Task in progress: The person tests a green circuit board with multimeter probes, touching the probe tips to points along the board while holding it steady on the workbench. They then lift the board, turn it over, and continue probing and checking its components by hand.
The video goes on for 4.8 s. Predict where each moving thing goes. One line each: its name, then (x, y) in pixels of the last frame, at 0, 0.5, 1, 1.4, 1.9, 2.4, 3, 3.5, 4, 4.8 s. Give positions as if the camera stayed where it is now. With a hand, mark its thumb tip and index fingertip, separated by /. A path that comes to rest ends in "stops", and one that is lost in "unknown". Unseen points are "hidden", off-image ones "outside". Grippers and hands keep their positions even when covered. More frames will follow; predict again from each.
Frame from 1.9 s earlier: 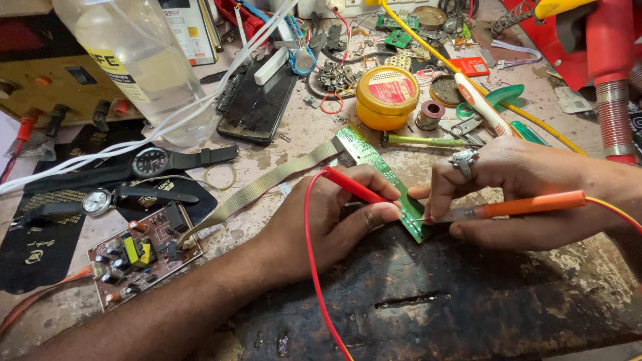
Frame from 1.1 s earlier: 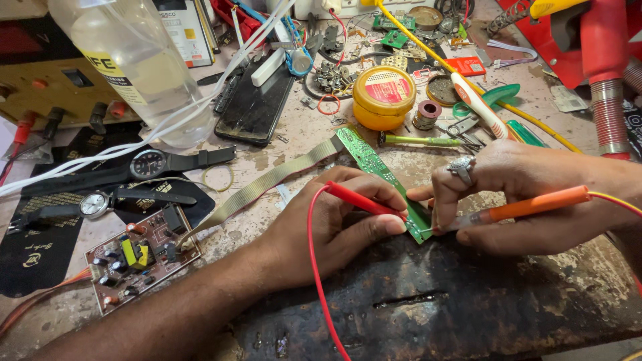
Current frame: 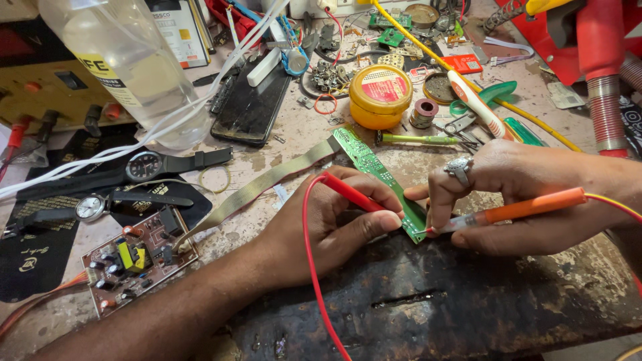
green circuit board with ribbon cable: (381, 178) (380, 178) (384, 184) (385, 183) (384, 183) (358, 144) (346, 136) (359, 144) (351, 136) (359, 147)
red test probe: hidden hidden hidden hidden hidden (334, 168) (368, 163) (235, 133) (249, 147) (237, 125)
orange test probe with LED: (517, 209) (514, 208) (505, 208) (506, 207) (504, 205) (443, 209) (387, 204) (299, 133) (237, 82) (261, 47)
left hand: (396, 225)/(396, 221) (396, 222)/(393, 221) (389, 212)/(387, 215) (391, 216)/(391, 218) (389, 215)/(388, 212) (363, 181)/(367, 165) (387, 175)/(383, 113) (246, 114)/(268, 86) (225, 131)/(252, 105) (258, 64)/(270, 35)
right hand: (463, 238)/(436, 233) (465, 240)/(419, 202) (453, 235)/(438, 226) (455, 234)/(428, 212) (448, 230)/(426, 219) (405, 225)/(382, 168) (400, 167)/(397, 74) (376, 177)/(378, 139) (378, 180)/(367, 151) (375, 187)/(376, 152)

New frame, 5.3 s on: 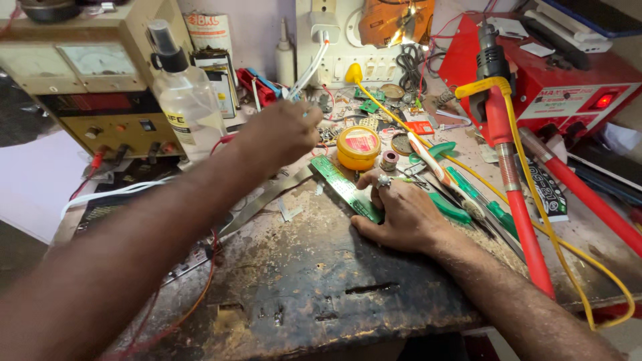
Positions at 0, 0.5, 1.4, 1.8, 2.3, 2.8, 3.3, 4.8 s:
green circuit board with ribbon cable: (346, 189) (346, 180) (358, 154) (361, 151) (361, 174) (362, 181) (358, 188) (355, 188)
red test probe: (231, 137) (276, 148) stops
left hand: (294, 137)/(297, 133) (319, 234)/(319, 214) (368, 178)/(365, 164) (363, 193)/(373, 190) (344, 175)/(351, 161) (351, 181)/(352, 166) (350, 182)/(352, 169) (350, 179)/(358, 165)
right hand: (359, 222)/(363, 188) (367, 211)/(367, 188) (384, 182)/(368, 172) (374, 214)/(375, 176) (365, 241)/(366, 192) (364, 248)/(369, 192) (370, 237)/(370, 197) (454, 196)/(460, 198)

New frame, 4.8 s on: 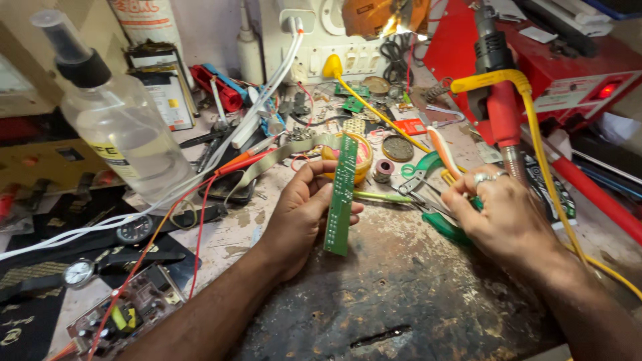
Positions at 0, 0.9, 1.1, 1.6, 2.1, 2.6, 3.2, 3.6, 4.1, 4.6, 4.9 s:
green circuit board with ribbon cable: (342, 196) (349, 198) (352, 194) (355, 198) (356, 198) (349, 183) (358, 207) (361, 202) (365, 211) (362, 213) (360, 212)
thin metal tweezers: hidden (367, 197) (367, 197) (369, 199) (368, 200) (382, 215) (386, 197) (396, 199) (392, 199) (389, 206) (386, 207)
left hand: (336, 186)/(343, 168) (340, 183)/(347, 161) (338, 184)/(347, 164) (343, 197)/(352, 167) (343, 198)/(353, 166) (337, 191)/(341, 155) (347, 221)/(362, 184) (351, 214)/(358, 176) (355, 222)/(366, 183) (358, 224)/(368, 189) (367, 223)/(373, 190)
right hand: (449, 196)/(454, 196) (374, 207)/(363, 184) (376, 209)/(363, 184) (379, 211)/(367, 185) (378, 212)/(369, 185) (376, 230)/(368, 200) (380, 210)/(380, 185) (385, 216)/(379, 180) (384, 214)/(381, 197) (379, 222)/(376, 218) (379, 223)/(375, 221)

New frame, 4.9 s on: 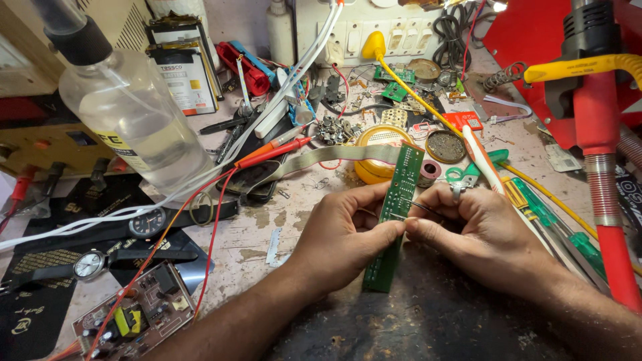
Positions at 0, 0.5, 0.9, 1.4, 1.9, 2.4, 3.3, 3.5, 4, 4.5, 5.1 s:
left hand: (403, 229)/(412, 191) (405, 221)/(409, 186) (401, 217)/(406, 188) (405, 219)/(407, 192) (403, 218)/(408, 185) (404, 220)/(407, 188) (402, 218)/(403, 185) (402, 219)/(401, 186) (400, 215)/(403, 182) (401, 221)/(404, 176) (404, 216)/(406, 188)
right hand: (416, 228)/(412, 225) (409, 225)/(411, 225) (406, 225)/(406, 222) (409, 224)/(409, 222) (417, 225)/(411, 221) (410, 222)/(406, 219) (404, 223)/(404, 218) (407, 223)/(404, 216) (409, 224)/(406, 217) (412, 222)/(409, 217) (407, 219)/(408, 219)

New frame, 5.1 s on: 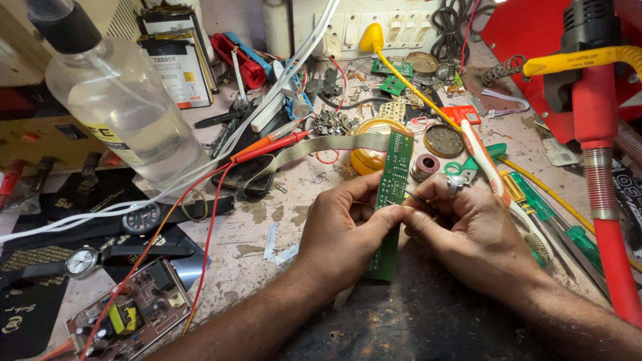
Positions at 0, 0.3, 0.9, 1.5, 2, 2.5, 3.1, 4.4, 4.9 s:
green circuit board with ribbon cable: (390, 205) (390, 204) (390, 199) (390, 188) (394, 199) (392, 199) (392, 199) (391, 198) (395, 196)
left hand: (402, 211)/(403, 182) (400, 211)/(399, 179) (403, 210)/(400, 175) (389, 209)/(381, 151) (392, 214)/(393, 163) (394, 213)/(394, 172) (396, 213)/(397, 167) (390, 213)/(397, 169) (389, 220)/(394, 159)
right hand: (404, 214)/(406, 214) (403, 217)/(405, 215) (406, 212)/(413, 203) (408, 211)/(405, 192) (410, 218)/(406, 174) (410, 218)/(410, 185) (409, 213)/(407, 200) (407, 214)/(401, 203) (411, 217)/(403, 204)

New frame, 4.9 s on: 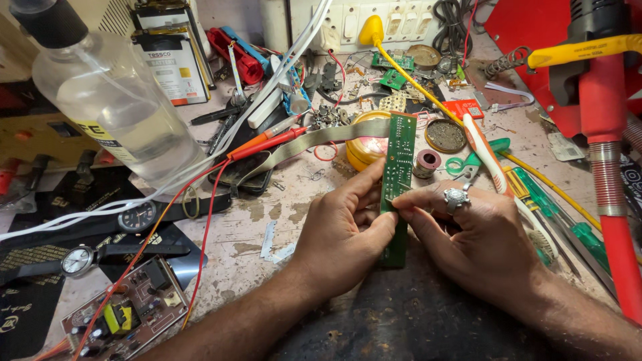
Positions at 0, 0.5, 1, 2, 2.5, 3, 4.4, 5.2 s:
green circuit board with ribbon cable: (396, 192) (397, 193) (398, 191) (400, 201) (399, 194) (386, 183) (380, 183) (378, 183)
left hand: (390, 216)/(395, 155) (395, 217)/(396, 160) (394, 218)/(396, 157) (394, 203)/(391, 182) (391, 201)/(387, 166) (397, 212)/(390, 161) (398, 212)/(390, 173) (397, 214)/(390, 175)
right hand: (412, 213)/(404, 200) (413, 208)/(408, 195) (410, 207)/(407, 192) (415, 206)/(417, 189) (419, 210)/(416, 194) (411, 211)/(410, 197) (407, 211)/(401, 199) (407, 212)/(405, 198)

